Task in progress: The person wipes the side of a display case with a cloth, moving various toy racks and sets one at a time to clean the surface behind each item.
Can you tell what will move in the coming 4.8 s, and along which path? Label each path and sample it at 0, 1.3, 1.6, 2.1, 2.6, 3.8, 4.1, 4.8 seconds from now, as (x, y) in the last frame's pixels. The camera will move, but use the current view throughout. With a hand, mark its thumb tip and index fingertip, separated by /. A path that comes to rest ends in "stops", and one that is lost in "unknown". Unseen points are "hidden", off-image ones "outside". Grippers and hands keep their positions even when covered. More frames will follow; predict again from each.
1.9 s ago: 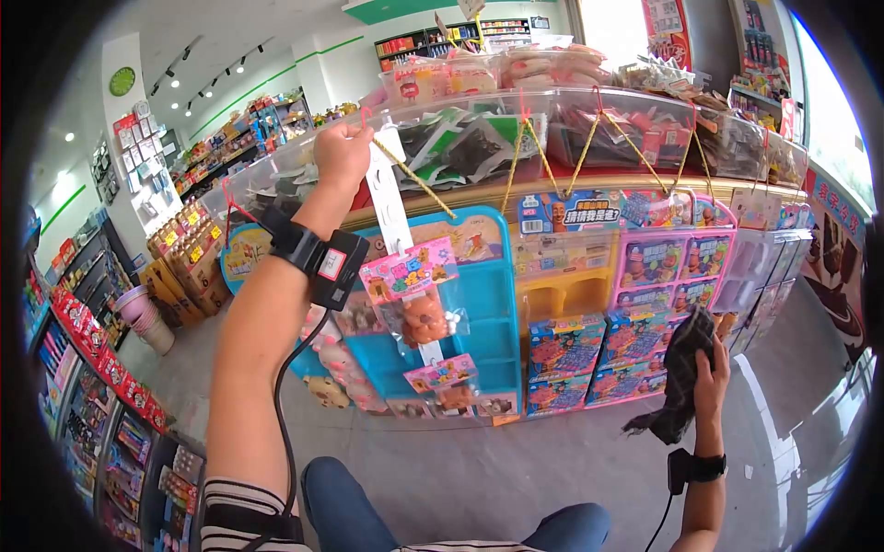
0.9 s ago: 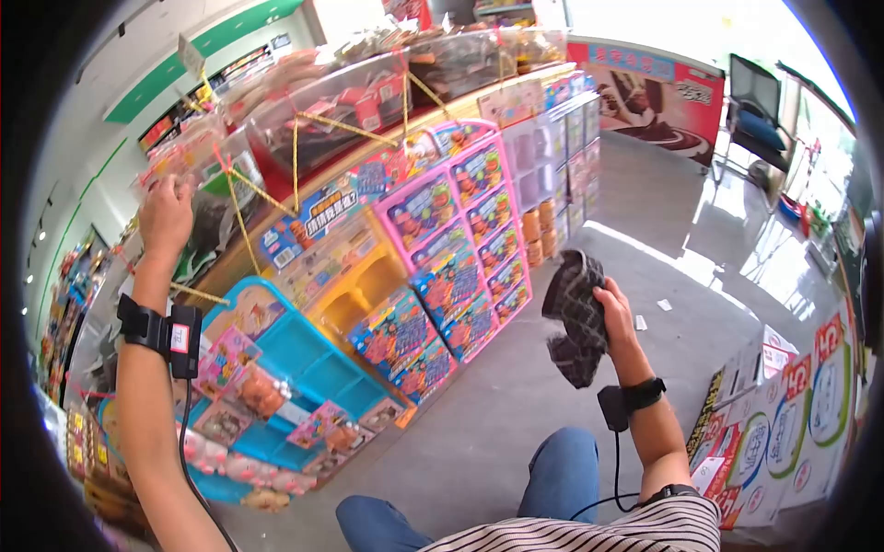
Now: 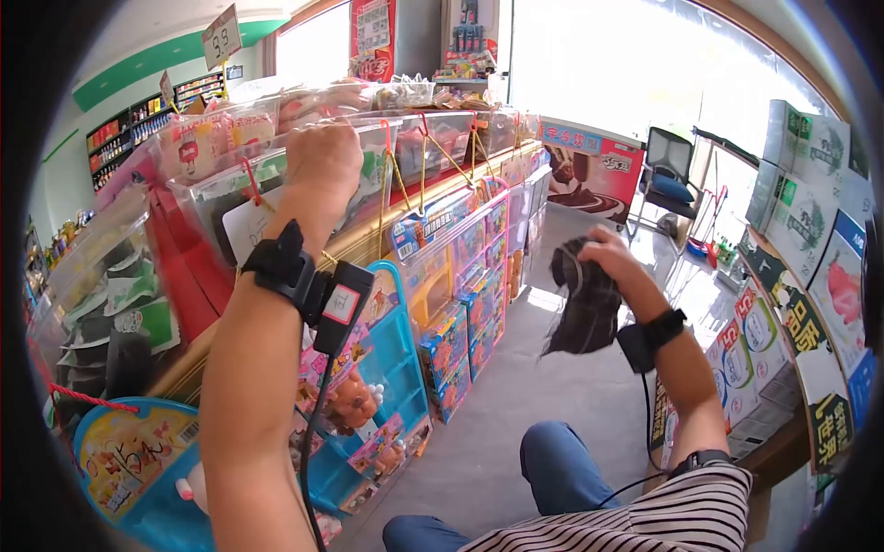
dark checked cloth: (584, 297) (482, 175) (503, 162) (528, 200) (547, 162) (534, 148) (525, 151) (537, 148)
pink toy rack: (483, 269) (461, 269) (474, 253) (493, 276) (521, 242) (507, 229) (505, 237) (515, 251)
left hand: (345, 139)/(338, 142) (364, 126)/(348, 136) (354, 130)/(336, 138) (312, 139)/(296, 148) (324, 135)/(307, 146) (300, 139)/(281, 149) (304, 145)/(274, 154) (361, 132)/(345, 138)
right hand: (583, 254)/(582, 245) (465, 131)/(458, 131) (497, 115)/(487, 122) (518, 160)/(511, 159) (542, 124)/(539, 125) (526, 114)/(522, 113) (517, 119)/(514, 122) (521, 115)/(516, 112)

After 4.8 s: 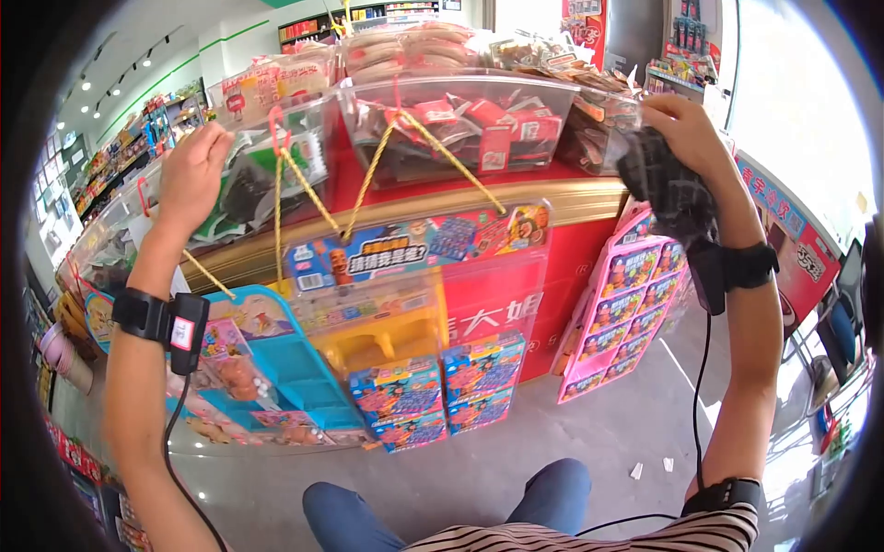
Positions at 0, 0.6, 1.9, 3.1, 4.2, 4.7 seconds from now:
dark checked cloth: (666, 186) (419, 236) (686, 236) (370, 256) (316, 229) (339, 208)
clear toy rack with blue boxes: (421, 328) (413, 345) (641, 343) (455, 407) stops
yellow compartment toy rack: (373, 345) (373, 345) (373, 345) (373, 345) (353, 350) (343, 339)
left hand: (230, 137)/(219, 145) (217, 142)/(213, 140) (216, 138)/(208, 139) (213, 144)/(209, 143) (203, 150)/(200, 138) (211, 145)/(209, 132)
right hand: (646, 110)/(642, 104) (382, 116)/(410, 128) (672, 136)/(680, 143) (287, 168)/(323, 159) (269, 126)/(301, 120) (312, 63)/(347, 73)

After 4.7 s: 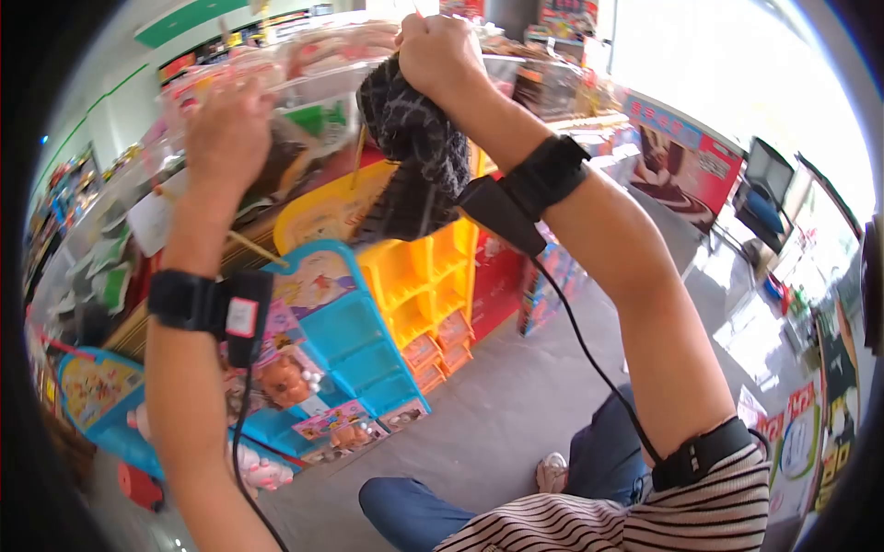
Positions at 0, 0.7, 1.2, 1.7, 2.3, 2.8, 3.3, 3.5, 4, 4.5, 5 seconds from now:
dark checked cloth: (412, 145) (616, 163) (621, 153) (582, 124) (598, 131) (595, 139) (517, 271) (446, 328) (442, 354) (446, 363) (444, 383)
yellow compartment toy rack: (407, 276) (560, 293) (566, 258) (558, 253) (555, 252) (552, 255) (560, 241) stops
left hand: (270, 93)/(258, 85) (265, 97)/(256, 88) (263, 89)/(254, 90) (247, 97)/(239, 92) (237, 101)/(226, 94) (246, 95)/(243, 82) (441, 295)/(429, 286) (454, 334)/(442, 326) (404, 366)/(408, 366) (415, 352)/(421, 347) (424, 355)/(428, 345)
right hand: (410, 27)/(414, 42) (613, 64)/(619, 72) (613, 75)/(615, 84) (570, 67)/(575, 72) (582, 76)/(583, 75) (571, 87)/(574, 88) (513, 218)/(507, 212) (442, 279)/(430, 287) (458, 326)/(445, 327) (457, 325)/(459, 318) (461, 385)/(448, 373)

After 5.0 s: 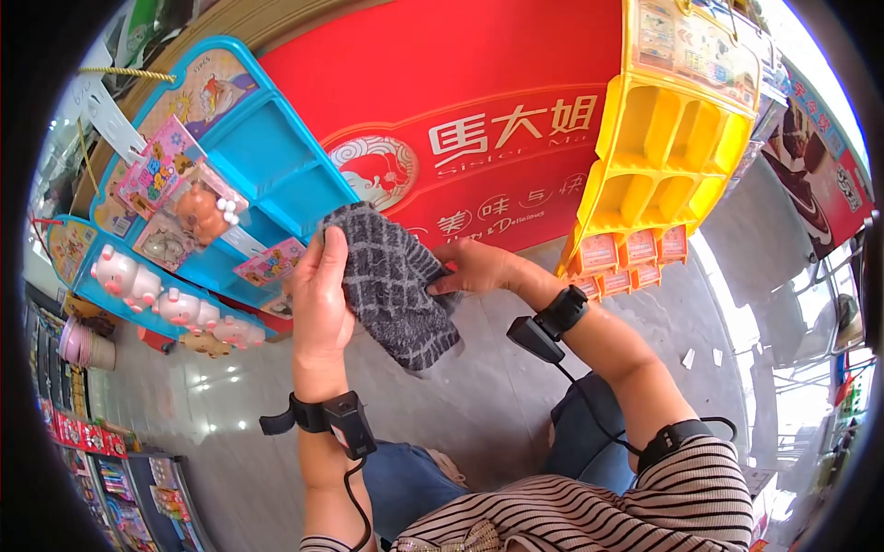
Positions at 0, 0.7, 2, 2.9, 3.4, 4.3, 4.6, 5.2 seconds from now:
dark checked cloth: (392, 283) (495, 147) (452, 142) (492, 140) (469, 129) (491, 44) (527, 60) (428, 254)
left hand: (333, 229)/(357, 215) (391, 284)/(403, 284) (430, 326)/(438, 327) (428, 332)/(436, 333) (428, 331)/(435, 332) (422, 330)/(428, 335) (417, 333)/(421, 335) (415, 344)/(420, 343)
right hand: (434, 294)/(431, 271) (547, 87)/(504, 81) (432, 149)/(439, 116) (499, 116)/(519, 102) (468, 118)/(482, 101) (458, 46)/(480, 4) (542, 34)/(590, 23) (437, 216)/(447, 198)

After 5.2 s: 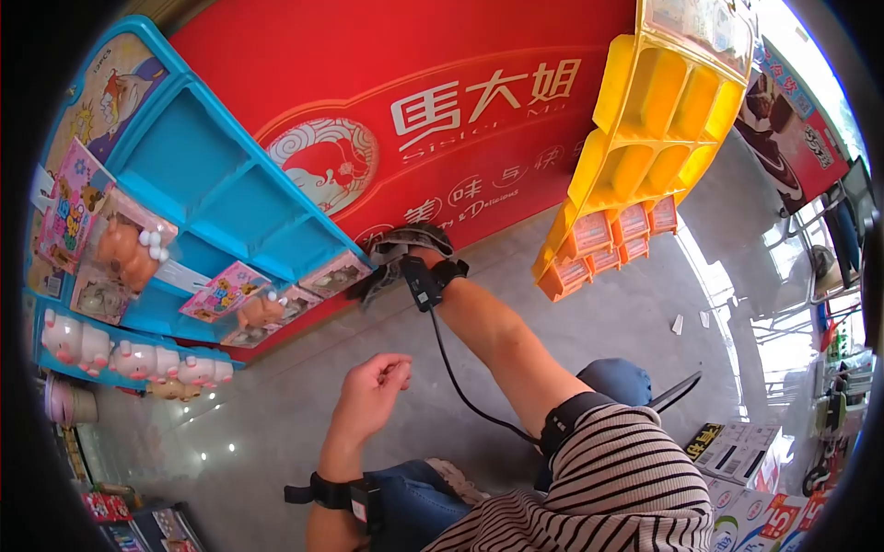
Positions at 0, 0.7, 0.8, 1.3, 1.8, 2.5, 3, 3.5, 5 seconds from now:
dark checked cloth: (398, 254) (348, 135) (355, 157) (398, 253) (399, 283) (389, 285) (387, 294) (382, 297) (486, 227)
left hand: (404, 367)/(409, 363) (423, 359)/(421, 354) (422, 356)/(419, 350) (441, 360)/(433, 348) (432, 367)/(424, 358) (408, 385)/(399, 377) (397, 379)/(390, 365) (416, 372)/(409, 360) (418, 383)/(411, 368)
right hand: (403, 209)/(411, 186) (334, 82)/(354, 11) (333, 123)/(335, 60) (370, 267)/(353, 262) (402, 290)/(391, 287) (404, 255)/(404, 249) (402, 270)/(404, 264) (395, 269)/(399, 261) (481, 208)/(496, 202)

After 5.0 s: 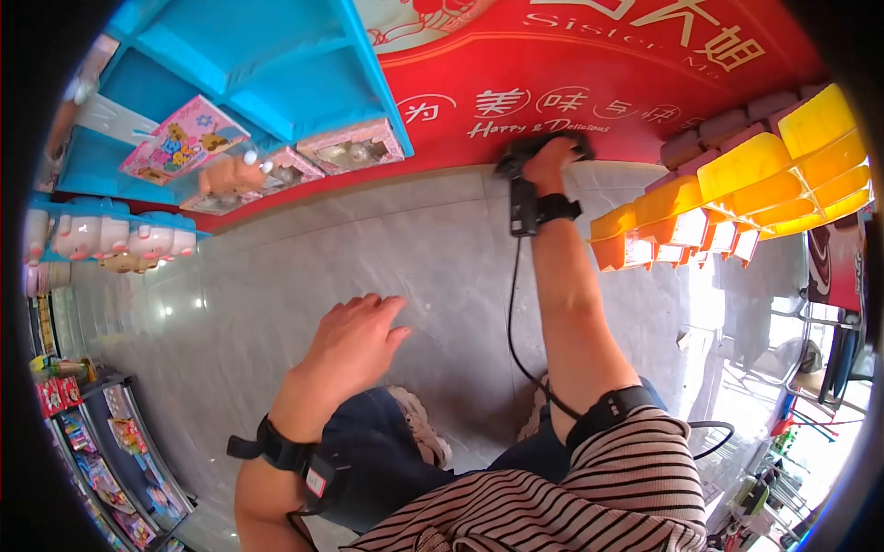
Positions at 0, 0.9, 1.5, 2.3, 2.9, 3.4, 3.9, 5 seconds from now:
dark checked cloth: (536, 152) (562, 140) (541, 154) (416, 176) (394, 183) (285, 213) (529, 141) hidden
left hand: (401, 333)/(397, 308) (435, 317)/(430, 291) (420, 312)/(417, 290) (389, 331)/(379, 311) (334, 346)/(322, 334) (315, 344)/(312, 318) (442, 340)/(440, 317) (485, 323)/(477, 300)
right hand: (540, 129)/(559, 129) (588, 130)/(591, 125) (585, 144)/(568, 137) (437, 168)/(440, 147) (386, 154)/(390, 147) (317, 172)/(293, 175) (541, 136)/(538, 112) unknown

